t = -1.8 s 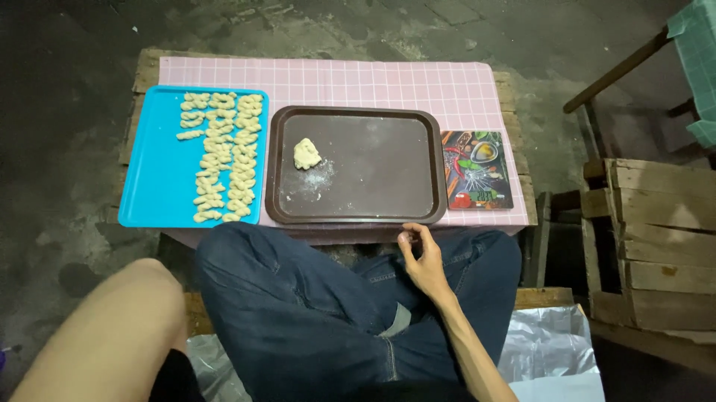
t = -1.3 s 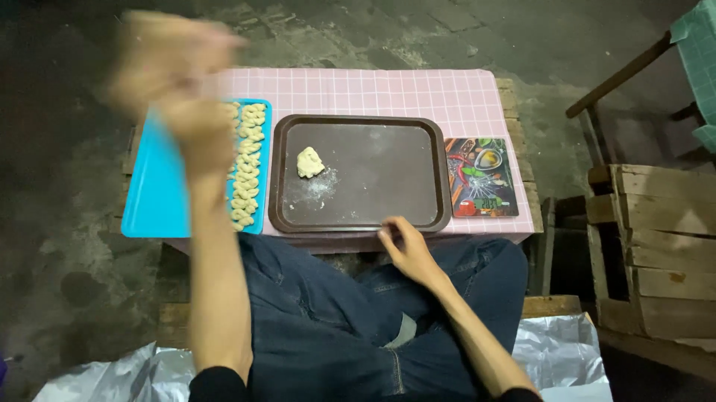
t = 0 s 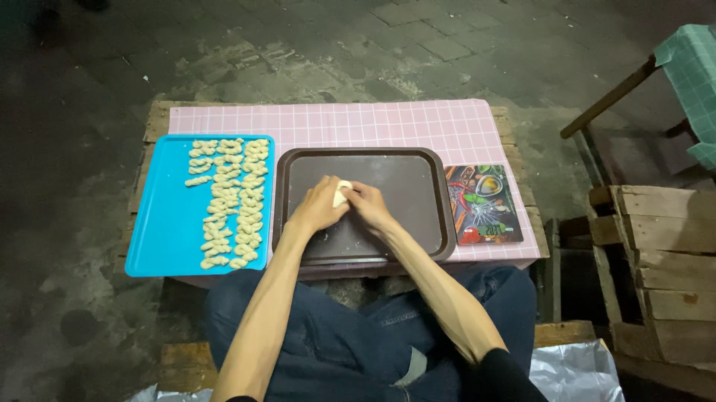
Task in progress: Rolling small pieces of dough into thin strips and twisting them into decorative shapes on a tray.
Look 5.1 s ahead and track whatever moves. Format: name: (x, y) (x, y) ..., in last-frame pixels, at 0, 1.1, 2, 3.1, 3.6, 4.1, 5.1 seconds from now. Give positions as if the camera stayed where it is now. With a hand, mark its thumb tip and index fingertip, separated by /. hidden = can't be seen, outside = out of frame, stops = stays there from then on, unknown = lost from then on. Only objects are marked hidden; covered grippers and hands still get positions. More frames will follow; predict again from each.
large lump of pale dough: (340, 193) (319, 176) (308, 181) stops
small piece of pale dough: hidden (473, 180) (483, 189) (370, 206) (393, 205) (403, 206) hidden
left hand: (342, 204)/(336, 188) (327, 190)/(321, 171) (349, 169)/(347, 163) (363, 180)/(377, 157) (391, 193)/(394, 167) (390, 199)/(405, 184) (411, 218)/(417, 195)
right hand: (342, 190)/(338, 185) (469, 186)/(481, 176) (465, 202)/(471, 195) (384, 227)/(381, 199) (401, 211)/(397, 185) (428, 199)/(415, 181) (434, 196)/(425, 181)

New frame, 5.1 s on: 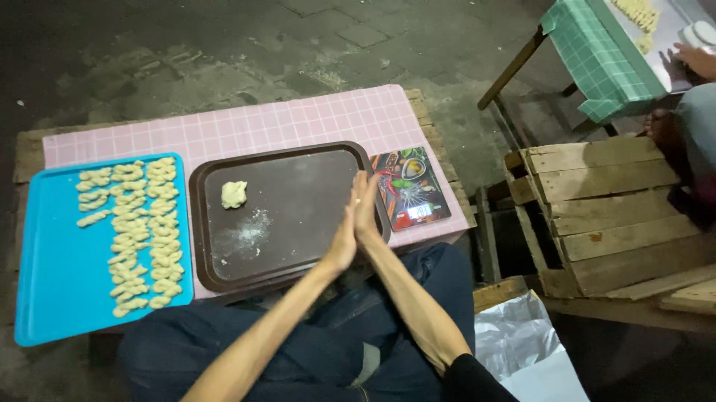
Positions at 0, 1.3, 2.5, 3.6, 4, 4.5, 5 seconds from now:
left hand: (350, 211)/(353, 186) (283, 191)/(297, 173) (286, 179)/(300, 194) (297, 178)/(321, 180) (369, 230)/(371, 200) (271, 180)/(290, 165) (277, 174)/(279, 170)
right hand: (372, 183)/(362, 168) (316, 224)/(313, 201) (320, 211)/(317, 206) (314, 224)/(312, 206) (395, 183)/(374, 165) (304, 229)/(295, 206) (314, 224)/(306, 202)

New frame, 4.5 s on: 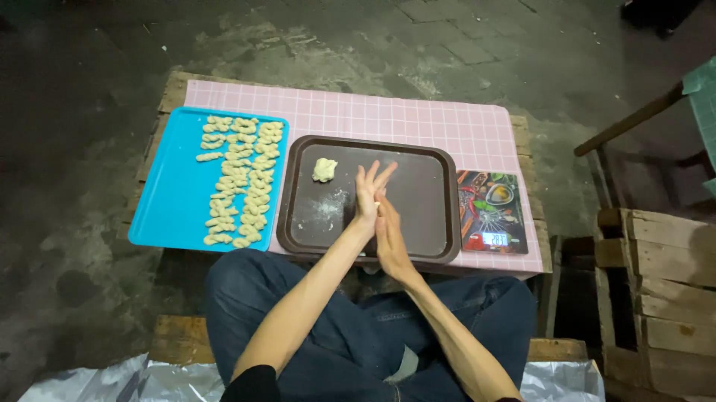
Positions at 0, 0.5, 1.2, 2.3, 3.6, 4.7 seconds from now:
small piece of pale dough: (377, 204) (379, 207) hidden (391, 193) (401, 208) (402, 206)
left hand: (360, 166)/(377, 158) (366, 163)/(368, 160) (356, 182)/(354, 164) (356, 184)/(350, 168) stops
right hand: (380, 219)/(376, 196) (384, 219)/(383, 196) (372, 182)/(388, 159) (378, 180)/(403, 162) (388, 222)/(412, 202) (393, 217)/(413, 198)

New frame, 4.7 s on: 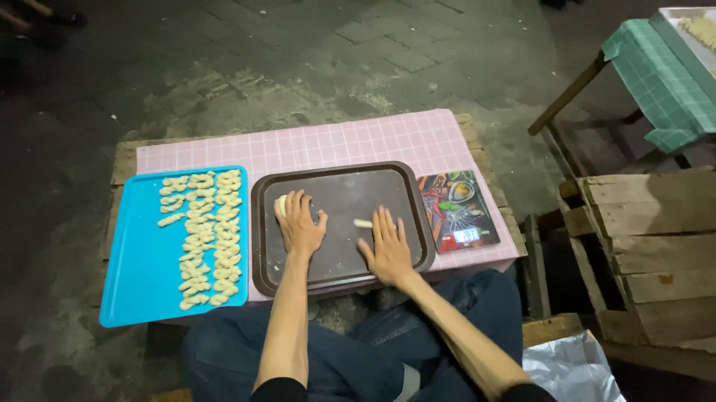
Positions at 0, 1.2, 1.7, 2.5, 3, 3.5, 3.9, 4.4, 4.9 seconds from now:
small piece of pale dough: (367, 224) (371, 213) (367, 233) (367, 240) (362, 203) (380, 247) (372, 206) (384, 239) (379, 209)
right hand: (360, 237)/(376, 213) (359, 214)/(381, 192) (352, 248)/(375, 221) (355, 254)/(371, 227) (362, 195)/(379, 174) (359, 272)/(375, 244) (356, 199)/(375, 178) (364, 267)/(382, 240) (352, 206)/(372, 185)

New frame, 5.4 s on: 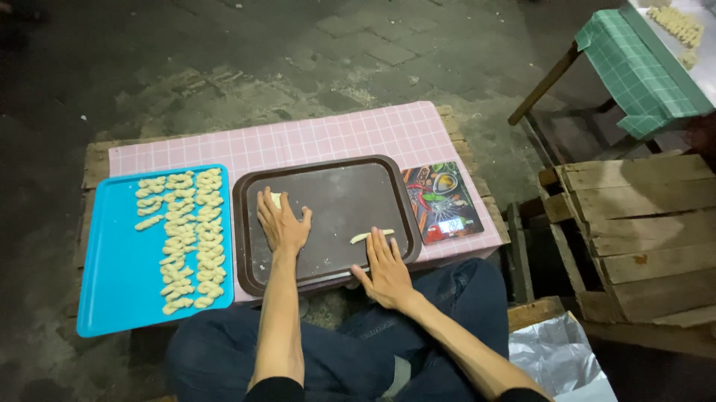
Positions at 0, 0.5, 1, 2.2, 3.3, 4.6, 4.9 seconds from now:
small piece of pale dough: (371, 233) (357, 201) (367, 229) (361, 209) (359, 221) (355, 243) (348, 243)
right hand: (351, 266)/(368, 235) (339, 195)/(359, 171) (349, 259)/(366, 227) (347, 206)/(367, 184) (344, 240)/(367, 215) (316, 264)/(325, 234) (318, 260)/(338, 233)

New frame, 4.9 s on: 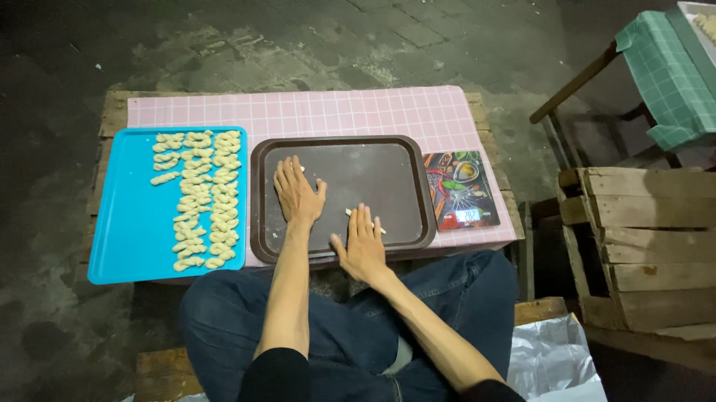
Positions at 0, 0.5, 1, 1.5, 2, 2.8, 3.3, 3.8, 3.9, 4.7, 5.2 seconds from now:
small piece of pale dough: (365, 221) (364, 193) (363, 227) (362, 188) (369, 224) (378, 184) (360, 181) (356, 205) (357, 206) (366, 216) (370, 219)
left hand: (319, 183)/(297, 161) (320, 183)/(298, 163) (320, 185)/(299, 167) (318, 182)/(299, 164) (318, 169)/(282, 152) (368, 191)/(365, 185) (344, 175)/(348, 173) (338, 177)/(344, 179) (340, 182)/(348, 179) (375, 201)/(373, 194) (372, 204)/(374, 198)
right hand: (334, 234)/(355, 211) (347, 189)/(368, 166) (340, 256)/(359, 228) (348, 183)/(366, 160) (363, 237)/(355, 221) (386, 190)/(385, 184) (381, 187)/(377, 181) (374, 195)/(368, 188) (374, 194)/(370, 191) (371, 199)/(368, 206) (378, 196)/(363, 200)

